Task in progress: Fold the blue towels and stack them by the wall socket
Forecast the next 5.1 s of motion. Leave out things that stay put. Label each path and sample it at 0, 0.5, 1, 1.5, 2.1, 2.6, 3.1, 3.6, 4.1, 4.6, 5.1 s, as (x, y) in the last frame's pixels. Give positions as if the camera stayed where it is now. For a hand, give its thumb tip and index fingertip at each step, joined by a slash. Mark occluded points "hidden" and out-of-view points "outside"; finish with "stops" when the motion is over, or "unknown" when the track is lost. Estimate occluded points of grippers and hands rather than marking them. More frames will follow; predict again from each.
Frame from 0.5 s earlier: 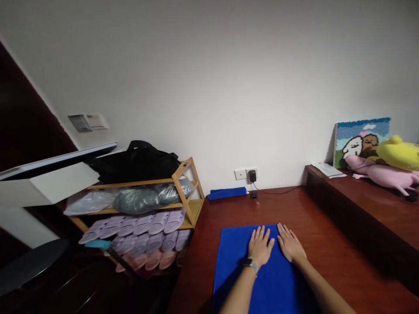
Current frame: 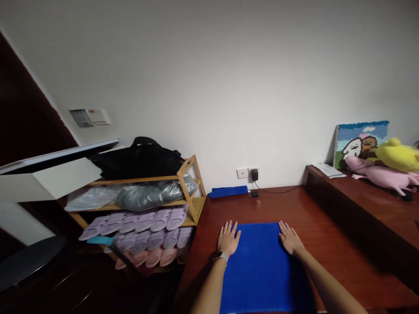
left hand: (239, 231)/(236, 222) (247, 228)/(243, 219) (268, 235)/(264, 225) (237, 233)/(233, 224) (238, 232)/(234, 223) (277, 237)/(273, 227) (235, 236)/(229, 226) (234, 235)/(229, 225) (278, 244)/(273, 232) (239, 251)/(232, 238) (238, 251)/(231, 238)
right hand: (280, 233)/(279, 223) (279, 232)/(280, 222) (280, 232)/(280, 223) (279, 233)/(280, 223) (279, 232)/(280, 223) (280, 233)/(279, 223) (279, 233)/(280, 223) (282, 241)/(284, 230) (282, 243)/(282, 231) (282, 242)/(282, 231) (285, 256)/(287, 242)

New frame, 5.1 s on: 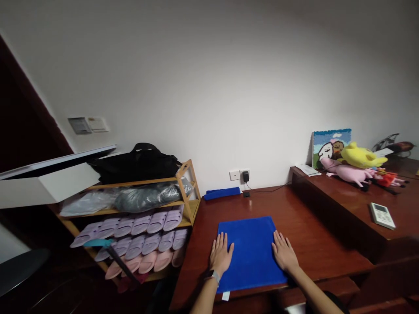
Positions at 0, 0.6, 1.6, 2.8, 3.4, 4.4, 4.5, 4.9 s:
left hand: (231, 244)/(225, 234) (265, 250)/(261, 237) (231, 253)/(223, 242) (234, 273)/(223, 257) (234, 273)/(224, 256) (232, 266)/(225, 252) stops
right hand: (273, 245)/(274, 234) (273, 245)/(273, 234) (277, 262)/(277, 248) (277, 262)/(276, 248) (277, 266)/(277, 252) (277, 267)/(277, 253) (277, 266)/(277, 253) (275, 256)/(275, 243)

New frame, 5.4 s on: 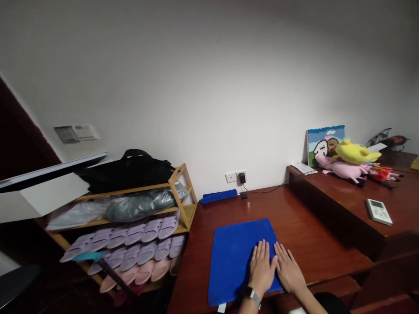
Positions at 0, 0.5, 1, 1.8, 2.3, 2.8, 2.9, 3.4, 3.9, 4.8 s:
left hand: (273, 258)/(267, 243) (230, 258)/(223, 247) (227, 259)/(219, 248) (263, 248)/(259, 235) (232, 248)/(225, 238) (232, 248)/(226, 237) (232, 248)/(225, 237) (264, 240)/(261, 229) (230, 240)/(223, 232) (232, 237)/(225, 230)
right hand: (274, 260)/(273, 246) (274, 260)/(274, 246) (271, 248)/(272, 236) (270, 248)/(271, 236) (270, 249)/(271, 237) (267, 239)/(269, 229) (267, 239)/(269, 229) (268, 239)/(269, 228) (268, 239)/(269, 229) (263, 229)/(265, 220)

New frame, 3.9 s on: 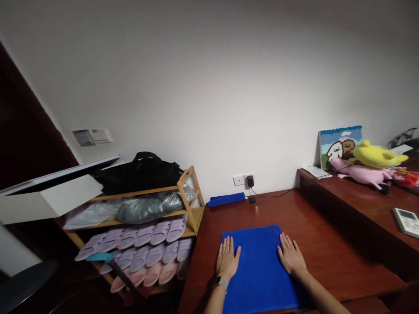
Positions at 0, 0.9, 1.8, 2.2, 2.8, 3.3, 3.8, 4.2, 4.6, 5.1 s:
left hand: (239, 246)/(231, 237) (242, 243)/(234, 234) (239, 232)/(234, 226) (240, 231)/(234, 225) (265, 238)/(263, 228) (234, 237)/(229, 229) (272, 247)/(267, 234) (238, 251)/(230, 241) (232, 254)/(227, 243) (231, 253)/(227, 243)
right hand: (279, 246)/(280, 235) (273, 235)/(276, 226) (274, 237)/(276, 227) (273, 236)/(275, 226) (273, 236)/(275, 226) (273, 236)/(276, 226) (274, 237)/(276, 226) (274, 236)/(276, 226) (274, 236)/(276, 226) (280, 254)/(282, 241)

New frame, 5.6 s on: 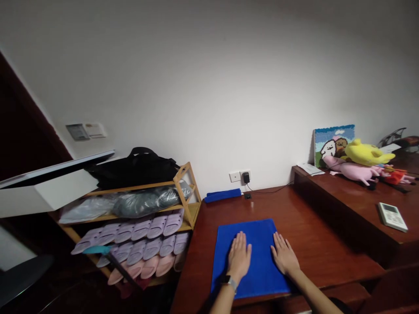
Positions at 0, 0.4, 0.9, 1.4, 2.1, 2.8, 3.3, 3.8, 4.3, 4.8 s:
left hand: (248, 245)/(244, 234) (245, 255)/(240, 242) (229, 257)/(224, 245) (229, 256)/(224, 244) (255, 264)/(249, 249) (227, 271)/(221, 255) (237, 265)/(233, 249) (251, 274)/(245, 256) (229, 279)/(221, 261) (229, 279)/(221, 263)
right hand: (272, 247)/(275, 235) (273, 248)/(275, 236) (272, 244)/(274, 233) (275, 257)/(276, 244) (275, 257)/(276, 243) (280, 269)/(279, 254) (279, 269)/(279, 253) (279, 270)/(279, 253) (281, 273)/(279, 256) (275, 249)/(275, 237)

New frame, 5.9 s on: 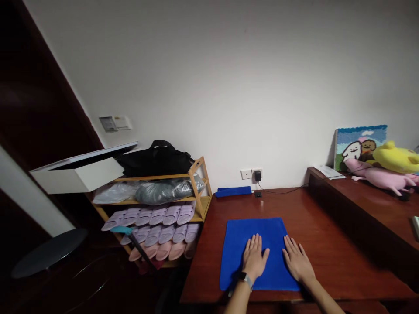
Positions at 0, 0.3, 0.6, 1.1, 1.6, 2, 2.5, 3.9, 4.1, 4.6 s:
left hand: (266, 248)/(261, 235) (237, 245)/(231, 234) (235, 245)/(230, 234) (235, 245)/(229, 234) (274, 242)/(270, 230) (237, 234)/(232, 225) (235, 234)/(230, 224) (251, 224)/(247, 216) (238, 222)/(235, 216) (221, 237)/(219, 229)
right hand: (284, 250)/(284, 238) (284, 250)/(284, 238) (283, 248)/(284, 237) (280, 238)/(282, 227) (280, 239)/(281, 228) unknown

